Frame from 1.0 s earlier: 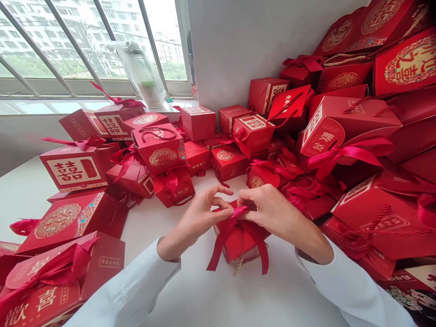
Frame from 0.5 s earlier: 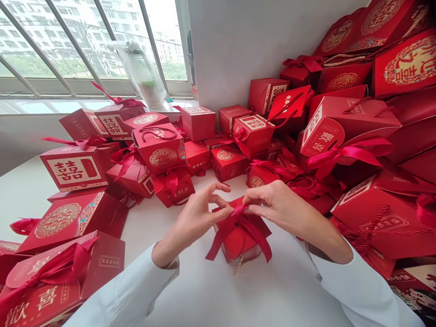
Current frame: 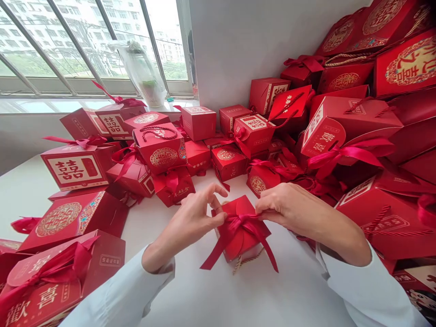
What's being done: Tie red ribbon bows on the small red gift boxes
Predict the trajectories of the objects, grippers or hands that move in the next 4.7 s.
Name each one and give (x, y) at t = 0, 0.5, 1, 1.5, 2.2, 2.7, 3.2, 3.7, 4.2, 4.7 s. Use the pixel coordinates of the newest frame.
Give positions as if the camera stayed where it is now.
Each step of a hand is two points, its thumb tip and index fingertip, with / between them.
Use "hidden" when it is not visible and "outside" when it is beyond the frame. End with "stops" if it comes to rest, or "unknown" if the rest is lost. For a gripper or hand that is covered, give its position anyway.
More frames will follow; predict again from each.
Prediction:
small red gift box with ribbon bow and gold cord handle: (240, 231) (240, 231) (240, 230) (239, 231) (239, 230) (240, 231) (239, 231) (239, 230) (232, 224) (229, 231)
left hand: (222, 213)/(226, 201) (217, 215)/(222, 207) (223, 208)/(222, 205) (228, 210)/(226, 202) (223, 202)/(224, 199) (225, 221)/(225, 208) (218, 220)/(226, 209) (224, 218)/(229, 210) (228, 206)/(228, 196) (230, 208)/(232, 199)
right hand: (257, 211)/(268, 225) (260, 213)/(273, 222) (261, 210)/(272, 217) (256, 212)/(271, 218) (253, 212)/(264, 220) (254, 212)/(263, 216) (256, 205)/(257, 210) (254, 198)/(248, 199) (236, 251)/(229, 261) (246, 251)/(238, 260)

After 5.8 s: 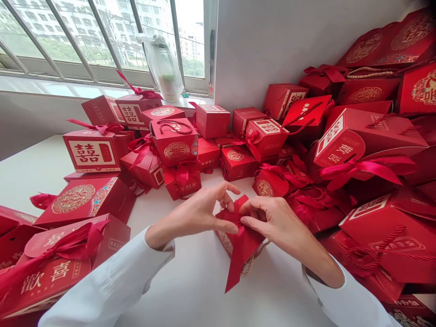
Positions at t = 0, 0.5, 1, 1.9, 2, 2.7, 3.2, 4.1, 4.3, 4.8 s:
small red gift box with ribbon bow and gold cord handle: (240, 233) (243, 233) (247, 233) (247, 230) (247, 230) (246, 229) (242, 224) stops
left hand: (242, 229)/(243, 200) (227, 216)/(235, 216) (230, 213)/(250, 200) (230, 207)/(249, 195) (234, 208)/(250, 198) (226, 200)/(231, 202) (220, 191)/(226, 193) (222, 195)/(237, 185) (230, 204)/(250, 211) (220, 206)/(238, 217)
right hand: (245, 218)/(242, 222) (247, 216)/(248, 223) (245, 208)/(244, 216) (245, 201)/(245, 211) (246, 200)/(244, 211) (252, 200)/(249, 195) (252, 200)/(256, 207) (252, 199)/(251, 202) (252, 199)/(250, 201) (254, 198)/(254, 201)

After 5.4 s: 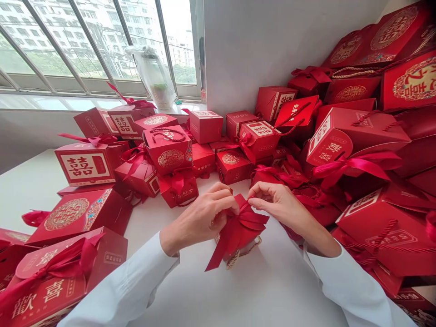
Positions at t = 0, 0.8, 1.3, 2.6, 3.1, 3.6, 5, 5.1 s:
left hand: (217, 213)/(236, 218) (226, 206)/(229, 207) (225, 202)/(226, 201) (215, 205)/(222, 200) (215, 207)/(227, 208) (213, 208)/(226, 207) (218, 214)/(222, 205) (218, 218)/(221, 205)
right hand: (249, 201)/(249, 203) (245, 197)/(249, 205) (244, 189)/(248, 201) (247, 207)/(251, 212) (240, 199)/(253, 210) (236, 195)/(247, 209) (236, 194)/(242, 200) (237, 192)/(240, 196)

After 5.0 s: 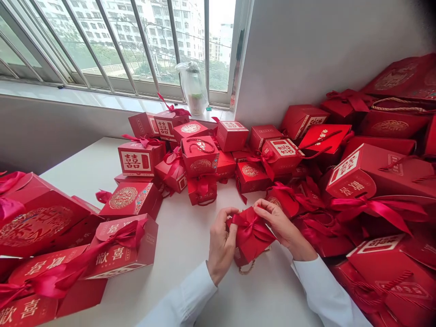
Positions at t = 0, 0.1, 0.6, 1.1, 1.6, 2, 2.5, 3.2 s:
small red gift box with ribbon bow and gold cord handle: (250, 237) (250, 238) (249, 233) (245, 229) (244, 227) (242, 225) (240, 221) (244, 224)
left hand: (235, 221)/(240, 214) (235, 224)/(239, 213) (253, 250)/(224, 208) (241, 229)/(251, 222) (246, 218)/(249, 221) (239, 217)/(242, 221) (240, 217)/(242, 220) (227, 213)/(232, 208)
right hand: (254, 208)/(257, 212) (255, 206)/(257, 208) (254, 205)/(253, 212) (264, 207)/(260, 211) (257, 218)/(261, 213) (258, 214)/(263, 206) (255, 213)/(262, 203) (259, 208)/(259, 201)

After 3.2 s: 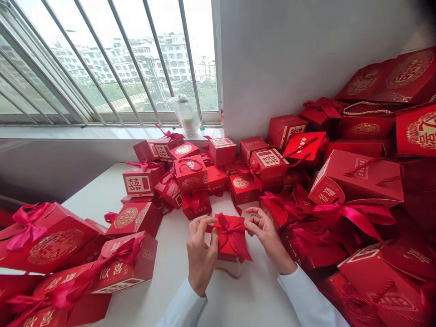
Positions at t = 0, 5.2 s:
small red gift box with ribbon bow and red cord handle: (274, 210) (238, 216)
left hand: (214, 227)/(218, 223) (244, 230)/(217, 196)

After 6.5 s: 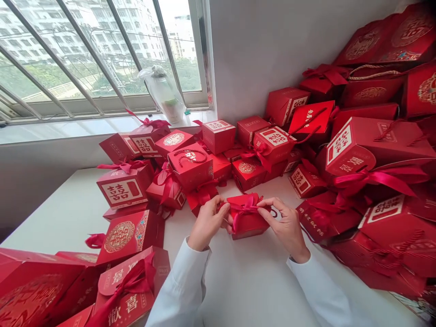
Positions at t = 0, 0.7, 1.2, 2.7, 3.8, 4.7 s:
left hand: (233, 202)/(229, 210) (235, 220)/(235, 215) (231, 218)/(238, 206) (245, 216)/(252, 213) (254, 222)/(244, 219) (252, 235)/(246, 243)
right hand: (261, 207)/(258, 208) (257, 211)/(251, 204) (251, 203)/(248, 206) (261, 227)/(257, 235) (252, 229)/(252, 240) (255, 229)/(255, 237)

